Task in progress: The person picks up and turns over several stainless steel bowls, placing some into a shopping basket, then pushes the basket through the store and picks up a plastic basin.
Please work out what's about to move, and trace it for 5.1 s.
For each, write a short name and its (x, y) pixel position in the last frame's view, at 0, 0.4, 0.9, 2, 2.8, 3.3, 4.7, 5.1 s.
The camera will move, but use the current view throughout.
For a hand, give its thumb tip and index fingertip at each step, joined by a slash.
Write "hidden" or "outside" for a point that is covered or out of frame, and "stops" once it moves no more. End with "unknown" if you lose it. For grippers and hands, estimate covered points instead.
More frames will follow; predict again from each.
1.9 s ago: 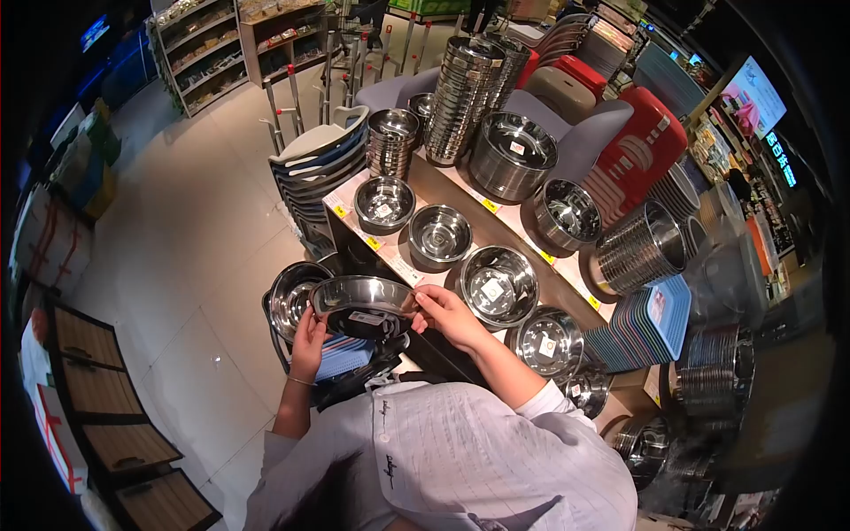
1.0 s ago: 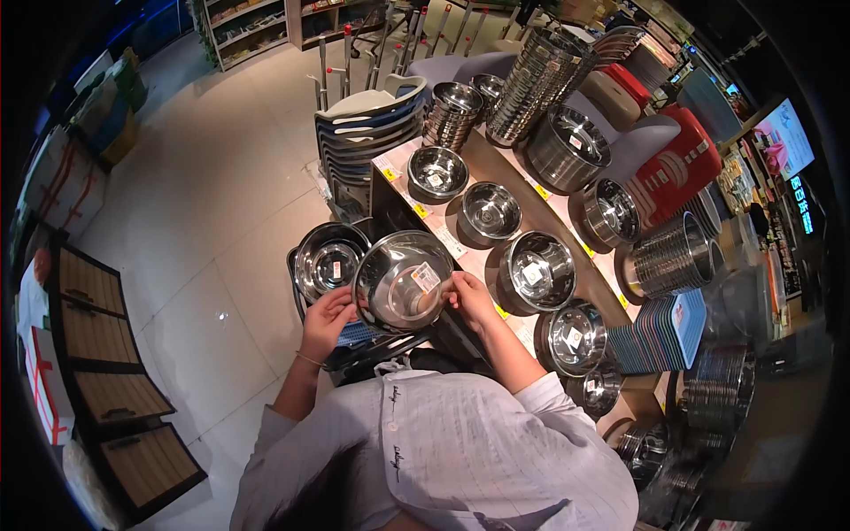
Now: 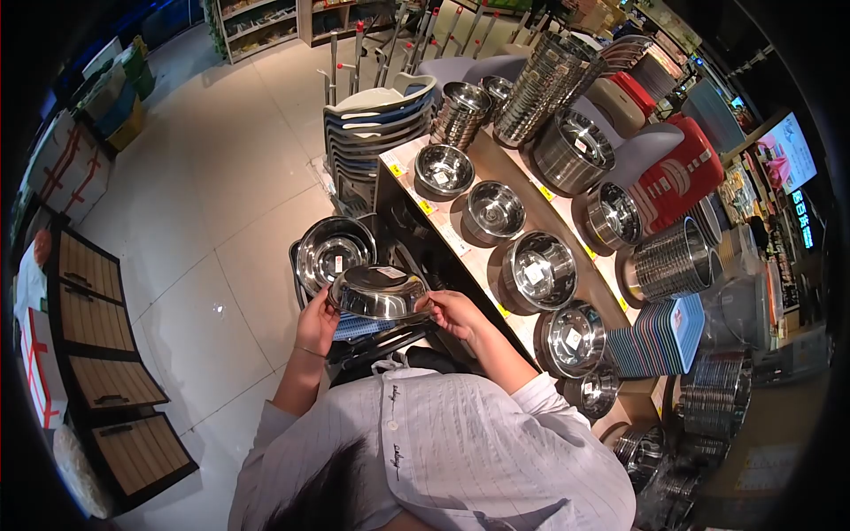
shallow stainless steel bowl: (379, 292) (382, 298) (390, 295) (370, 284) (369, 291) (363, 295) (335, 239) (338, 245)
left hand: (323, 291)/(331, 283) (326, 304)/(332, 291) (343, 306)/(342, 285) (321, 298)/(317, 280) (316, 295)/(320, 280) (320, 293)/(316, 276) (338, 273)/(337, 269) (347, 282)/(347, 279)
right hand: (430, 293)/(421, 304) (432, 289)/(428, 293) (439, 285)/(435, 290) (423, 311)/(423, 298) (421, 315)/(424, 300) (409, 313)/(412, 304) (387, 315)/(397, 315) (387, 314)/(396, 316)

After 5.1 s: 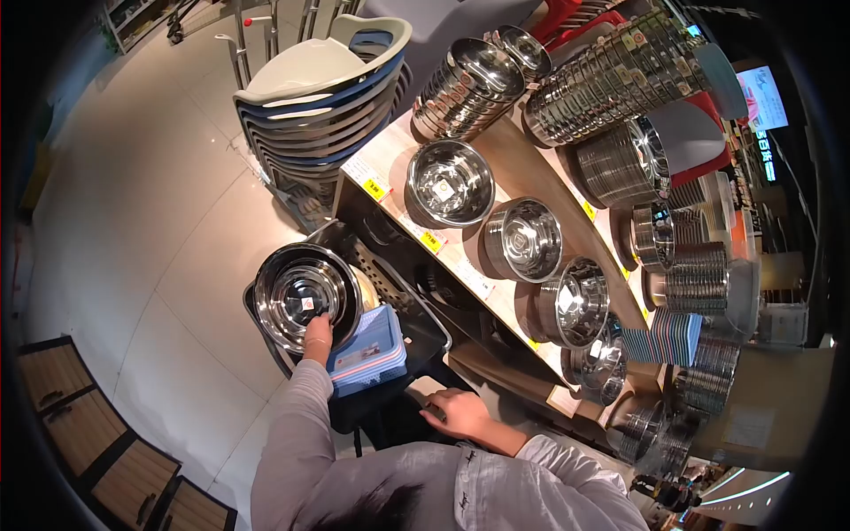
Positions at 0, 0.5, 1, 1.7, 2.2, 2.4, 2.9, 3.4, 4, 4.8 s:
shallow stainless steel bowl: (309, 296) (313, 298) (355, 330) stops
dark plastic shopping basket: (356, 332) (356, 332) (360, 331) (369, 346) (366, 336) (360, 332) (358, 324) (358, 327) stops
left hand: (330, 326)/(328, 321) (341, 323)/(335, 315) (425, 422)/(414, 425) (437, 439)/(427, 432) (426, 432)/(418, 424) (425, 431)/(418, 424) (414, 422)/(405, 421) (407, 420)/(400, 421) (414, 418)/(402, 423) (410, 416)/(392, 403)
right hand: (425, 413)/(433, 406) (430, 412)/(438, 406) (440, 426)/(446, 418) (452, 428)/(453, 420) (440, 428)/(440, 415) (431, 425)/(431, 411) (418, 414)/(420, 401) (445, 400)/(441, 393) (465, 397)/(453, 386) (627, 358)/(627, 346)

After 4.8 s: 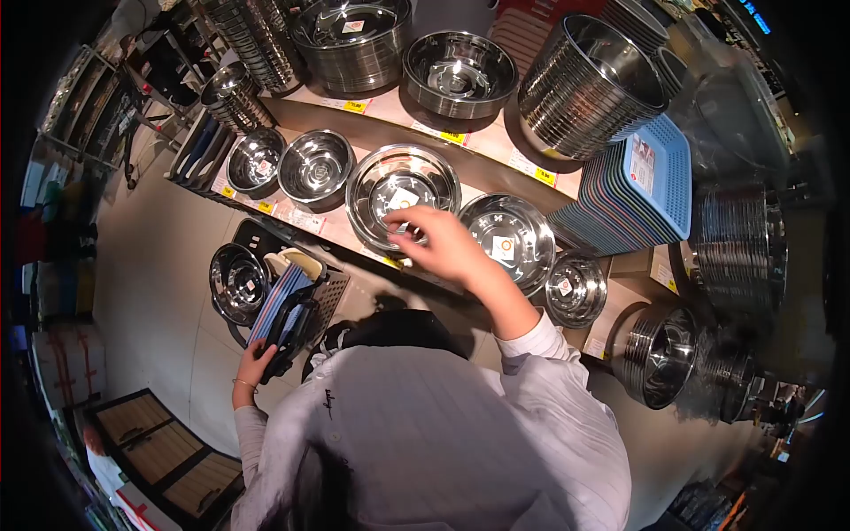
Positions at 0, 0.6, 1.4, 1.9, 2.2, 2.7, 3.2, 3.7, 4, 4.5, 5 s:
deep stainless steel bowl: (458, 72) (458, 69) (460, 70) (461, 60) (432, 38) (385, 111) (442, 30) (464, 47) (465, 60) (459, 70) (459, 70)
dark plastic shopping basket: (282, 295) (258, 299) stops
left hand: (273, 347)/(265, 338) (330, 303)/(331, 283) (319, 324)/(319, 310) (322, 327)/(319, 312) (316, 324)/(315, 309) (317, 323)/(316, 309) (317, 324)/(317, 310) (319, 312)/(319, 303) (318, 297)/(321, 290) (295, 224)/(293, 208) (310, 209)/(310, 201)
right hand: (398, 239)/(390, 222) (466, 106)/(472, 97) (465, 104)/(472, 95) (472, 83)/(488, 78) (490, 52)/(480, 59) (451, 102)/(431, 114) (500, 55)/(497, 63) (481, 89)/(490, 81) (477, 101)/(485, 91) (479, 112)/(480, 91) (444, 204)/(442, 188)

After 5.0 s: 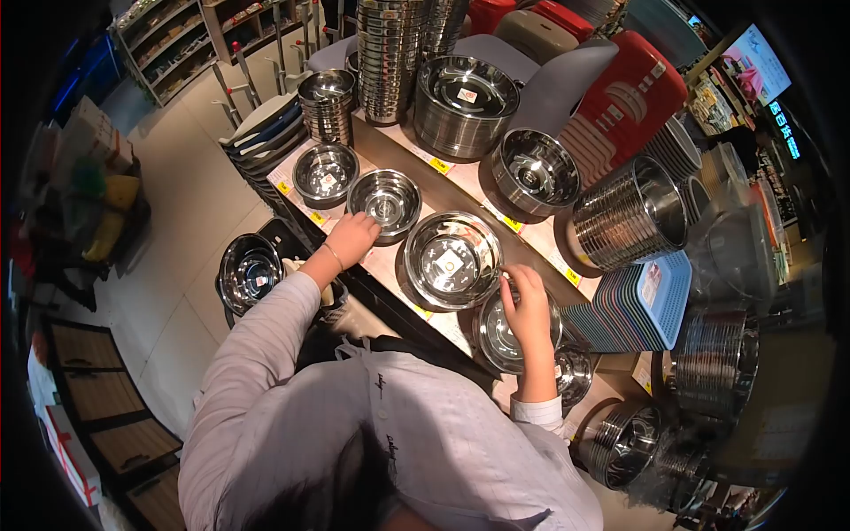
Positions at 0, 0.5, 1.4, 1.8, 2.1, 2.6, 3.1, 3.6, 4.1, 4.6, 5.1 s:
small stainless steel bowl: (384, 203) (383, 202) (303, 285) (326, 292) (342, 285) (344, 279) (351, 291) (327, 293) (298, 297) (268, 285) (238, 299)
left hand: (371, 240)/(373, 233) (375, 234)/(374, 226) (284, 301)/(287, 293) (285, 305)/(294, 311) (297, 294)/(307, 296) (331, 316)/(313, 283) (311, 296)/(329, 299) (283, 307)/(294, 308) (285, 335)/(279, 308) (239, 316)/(242, 304) (229, 321)/(227, 314)
right hand: (505, 280)/(508, 267) (461, 306)/(461, 299) (330, 309)/(329, 256) (353, 294)/(359, 246) (366, 289)/(375, 251) (366, 291)/(375, 251) (376, 278)/(378, 258) (368, 284)/(359, 286) (304, 286)/(295, 275) (288, 248)/(282, 245) (257, 296)/(250, 286)

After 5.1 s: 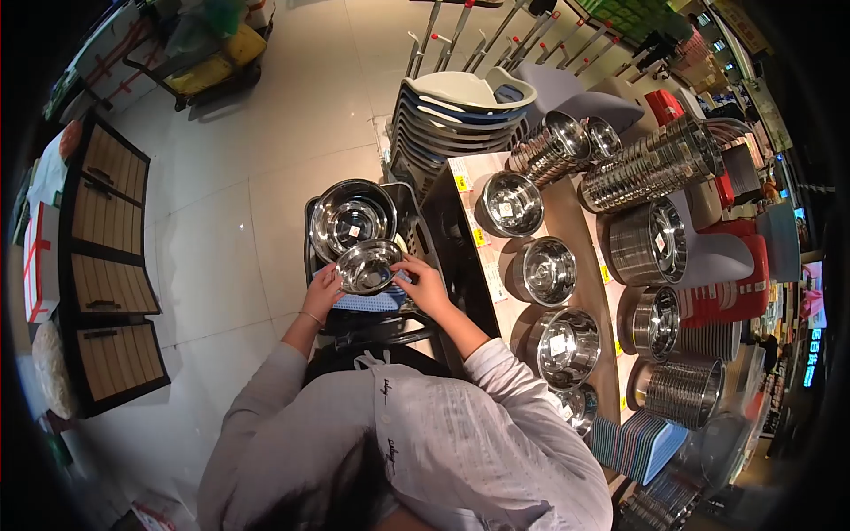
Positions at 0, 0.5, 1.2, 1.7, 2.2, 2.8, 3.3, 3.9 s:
small stainless steel bowl: (368, 267) (349, 229) stops
small stainless steel bowl: (547, 269) (547, 269) (547, 269) (547, 269) (549, 268) (550, 267) (561, 278) (505, 330)
left hand: (339, 278)/(335, 265) (332, 247)/(323, 232) (331, 238)/(327, 233) (453, 261)/(459, 257) (487, 332)/(493, 326) (463, 352)/(468, 347) (471, 356)/(475, 345) (470, 343)/(468, 313)
right hand: (398, 281)/(396, 268) (365, 235)/(375, 222) (374, 229)/(379, 226) (515, 261)/(526, 254) (532, 299)/(537, 294) (535, 305)/(543, 299) (554, 327)/(564, 324) (555, 360)/(545, 359)

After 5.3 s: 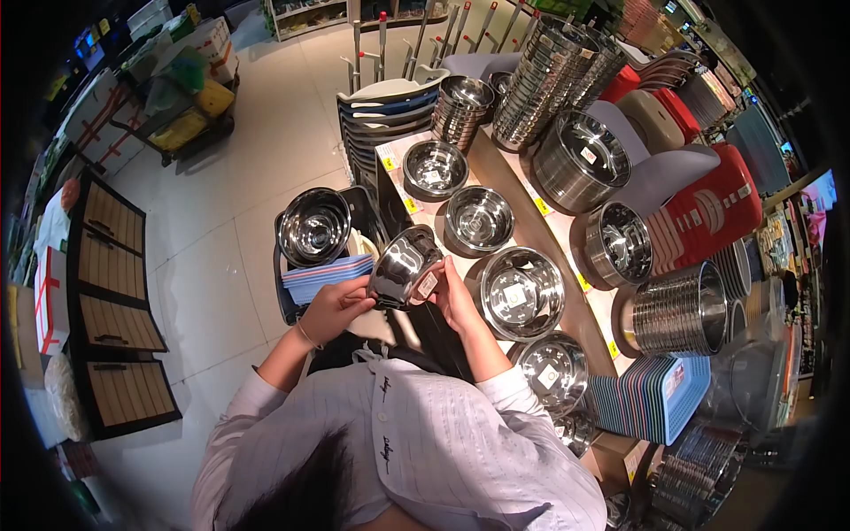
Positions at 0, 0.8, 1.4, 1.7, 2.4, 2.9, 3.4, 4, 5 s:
small stainless steel bowl: (406, 267) (353, 256) (306, 238) (305, 232) (313, 235) stops
small stainless steel bowl: (479, 219) (479, 219) (479, 219) (479, 219) (479, 219) (479, 219) (480, 217) (482, 219) (437, 207)
left hand: (367, 299)/(376, 281) (322, 258)/(325, 240) (284, 246)/(280, 245) (288, 241)/(285, 243) (305, 250)/(294, 246) (320, 243)/(320, 242) (444, 223)/(436, 206) (458, 219)/(455, 189) (403, 214)/(401, 185)
right hand: (449, 259)/(428, 263) (387, 282)/(390, 252) (324, 246)/(334, 242) (324, 235)/(329, 228) (321, 245)/(331, 232) (332, 213)/(339, 208) (496, 231)/(519, 222) (510, 235)/(519, 219) (479, 213)/(487, 205)

